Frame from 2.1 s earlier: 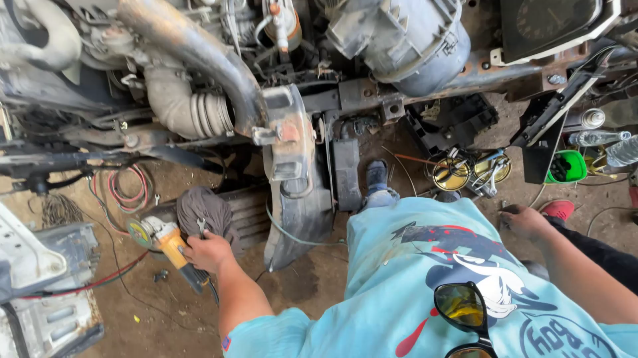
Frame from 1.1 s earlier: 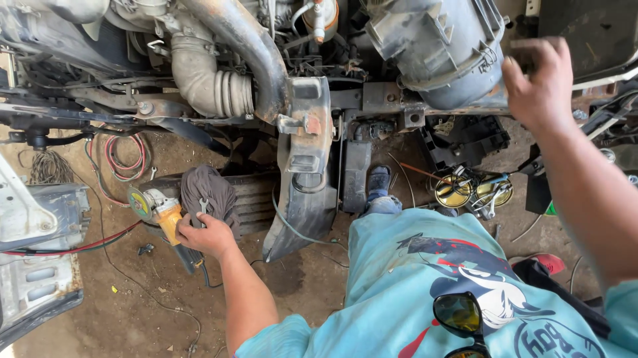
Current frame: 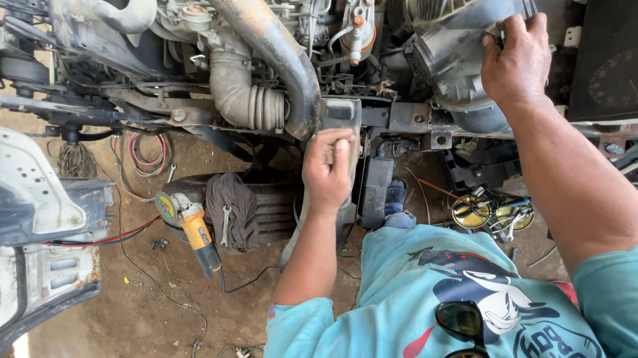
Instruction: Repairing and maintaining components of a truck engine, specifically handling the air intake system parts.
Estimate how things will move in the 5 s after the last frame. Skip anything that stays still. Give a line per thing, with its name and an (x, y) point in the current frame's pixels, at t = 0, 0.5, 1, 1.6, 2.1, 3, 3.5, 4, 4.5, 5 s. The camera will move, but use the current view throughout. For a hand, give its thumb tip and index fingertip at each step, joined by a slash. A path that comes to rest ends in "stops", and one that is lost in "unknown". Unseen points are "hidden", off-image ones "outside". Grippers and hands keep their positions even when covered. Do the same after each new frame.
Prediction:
gray ribbed air filter housing: (469, 55) (469, 50) (468, 57) (509, 90) (487, 84) (527, 65) (516, 71) (469, 99) (479, 93) (490, 87)
silver open-end wrench: (225, 226) (225, 226) (225, 226) (225, 226) (225, 226) (225, 226) (225, 226) (225, 226) (208, 207) (210, 208)
left hand: (344, 141)/(349, 135) (410, 92)/(401, 86) (408, 49)/(428, 56) (470, 90)/(467, 81) (451, 96)/(451, 87) (506, 102)/(489, 60) (512, 131)/(493, 90) (516, 139)/(496, 100) (207, 209)/(201, 203) (215, 215)/(203, 212)
right hand: (493, 45)/(505, 37) (485, 60)/(500, 50) (489, 86)/(498, 68) (520, 155)/(543, 139) (510, 92)/(576, 36) (532, 126)/(619, 83) (560, 51)/outside unknown

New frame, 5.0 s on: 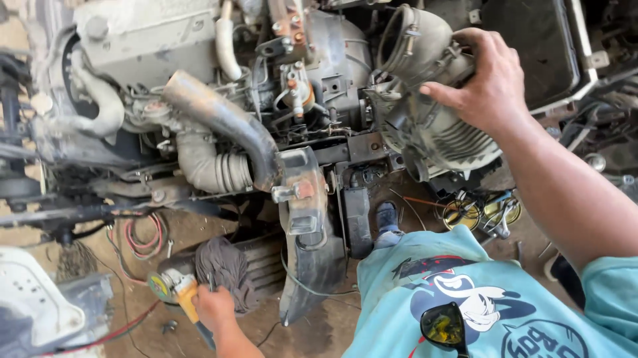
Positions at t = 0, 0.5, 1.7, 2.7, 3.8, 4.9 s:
gray ribbed air filter housing: (439, 104) (454, 112) (470, 110) (471, 137) (465, 115) (462, 119)
silver open-end wrench: (211, 282) (138, 286) (472, 65) (469, 65) (456, 48) (434, 24)
left hand: (218, 288)/(206, 288) (166, 273)/(163, 273) (485, 73)/(486, 58) (479, 61)/(466, 61) (464, 46)/(460, 40) (438, 1)/(438, 22)
right hand: (426, 92)/(463, 38) (425, 98)/(466, 46) (436, 87)/(475, 48) (434, 124)/(459, 83) (437, 88)/(475, 50) (423, 106)/(460, 62)

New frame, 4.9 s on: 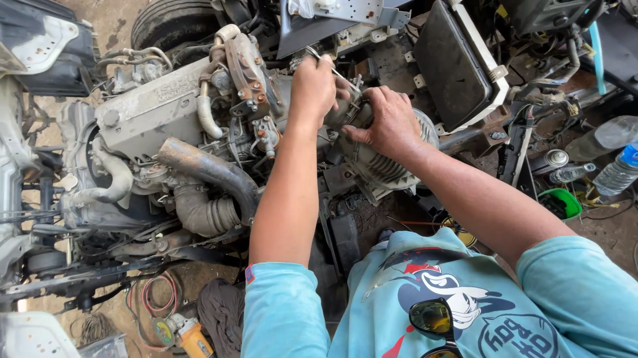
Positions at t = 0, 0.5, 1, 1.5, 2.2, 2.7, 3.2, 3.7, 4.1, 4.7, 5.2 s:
silver open-end wrench: (334, 72) (344, 91) (343, 80) (333, 86) (337, 79) (353, 89) (367, 91) (363, 77) (327, 77) (360, 111) (356, 118)
left hand: (327, 56)/(336, 69) (350, 89)/(349, 87) (339, 63)/(341, 73) (329, 80)/(334, 84) (333, 68)/(338, 76) (358, 89)/(357, 84) (375, 91)/(368, 84) (369, 80)/(363, 79) (325, 67)/(329, 75) (362, 107)/(356, 104) (360, 114)/(354, 106)
right hand: (345, 135)/(366, 95) (350, 133)/(369, 93) (352, 135)/(370, 97) (349, 137)/(367, 97) (348, 137)/(369, 97) (359, 126)/(382, 87) (372, 115)/(380, 90) (365, 127)/(372, 95) (345, 138)/(361, 98) (357, 126)/(359, 101) (357, 125)/(359, 104)

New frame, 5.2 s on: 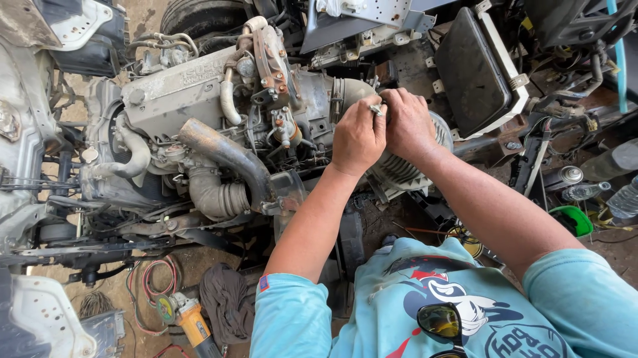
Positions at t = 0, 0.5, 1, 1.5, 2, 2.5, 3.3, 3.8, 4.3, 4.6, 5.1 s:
gray ribbed air filter housing: (399, 144) (395, 146) (403, 160) (409, 159) (413, 161) (420, 157) hidden hidden (404, 145) (404, 135) (420, 130)
silver open-end wrench: (378, 109) (354, 91) (353, 111) (371, 117) (390, 123) (378, 87) (276, 182) (202, 307) (211, 291) (216, 292) (224, 294)
left hand: (383, 105)/(377, 97) (354, 80)/(363, 90) (349, 101)/(345, 104) (370, 112)/(360, 116) (395, 117)/(382, 116) (374, 79)/(378, 92) (279, 180)/(283, 178) (210, 299)/(202, 303) (225, 292)/(202, 296) (183, 276)/(177, 268) (403, 169)/(398, 165)
right hand: (377, 118)/(381, 97) (364, 144)/(384, 108) (365, 153)/(385, 119) (370, 157)/(383, 118) (380, 153)/(390, 117) (385, 146)/(403, 112) unknown

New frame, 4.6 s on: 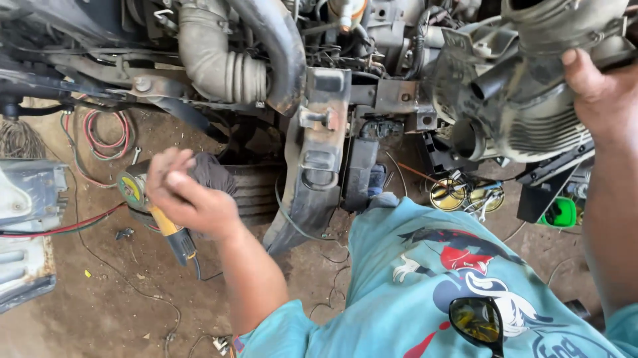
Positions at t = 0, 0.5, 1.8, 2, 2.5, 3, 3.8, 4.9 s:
gray ribbed air filter housing: (528, 89) (539, 90) (501, 209) (492, 202) (464, 181) (461, 175) (465, 168) (463, 169)
silver open-end wrench: (191, 193) (203, 198) stops
left hand: (178, 175)/(168, 161) (479, 128)/(461, 119) (448, 215)/(464, 216) (445, 208)/(465, 209) (431, 191)/(450, 195) (429, 191)/(446, 197) (427, 180)/(444, 188) (428, 181)/(446, 189)
right hand: (566, 61)/(590, 22) (570, 90)/(633, 40) (511, 217)/(515, 169) (487, 203)/(498, 161) (450, 175)/(472, 145) (444, 157)/(465, 136) (448, 149)/(469, 133) (450, 150)/(470, 134)

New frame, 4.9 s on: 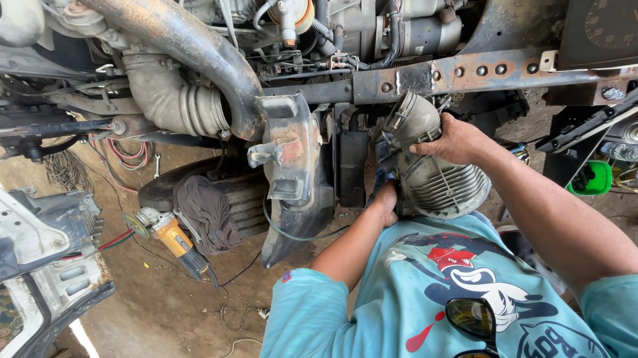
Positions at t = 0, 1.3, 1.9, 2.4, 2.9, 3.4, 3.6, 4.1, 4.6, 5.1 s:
gray ribbed air filter housing: (437, 164) (482, 188) (538, 152) (526, 114) (517, 137) (507, 125) (505, 121) (512, 129) (511, 151) (499, 142)
curved rusty metal pipe: (201, 50) (201, 50) (201, 50) (201, 50) (195, 40) outside outside outside outside outside
left hand: (404, 176)/(424, 182) (435, 205)/(437, 203) (450, 171)/(437, 156) (409, 109)/(392, 77) outside/(136, 15) outside outside outside outside outside
right hand: (412, 153)/(443, 124) (490, 182)/(500, 148) (571, 174)/(605, 105) (563, 97)/(573, 59) (542, 129)/(575, 68) (525, 124)/(587, 38) (534, 118)/(588, 30) (596, 82)/(574, 35) (548, 11)/outside outside

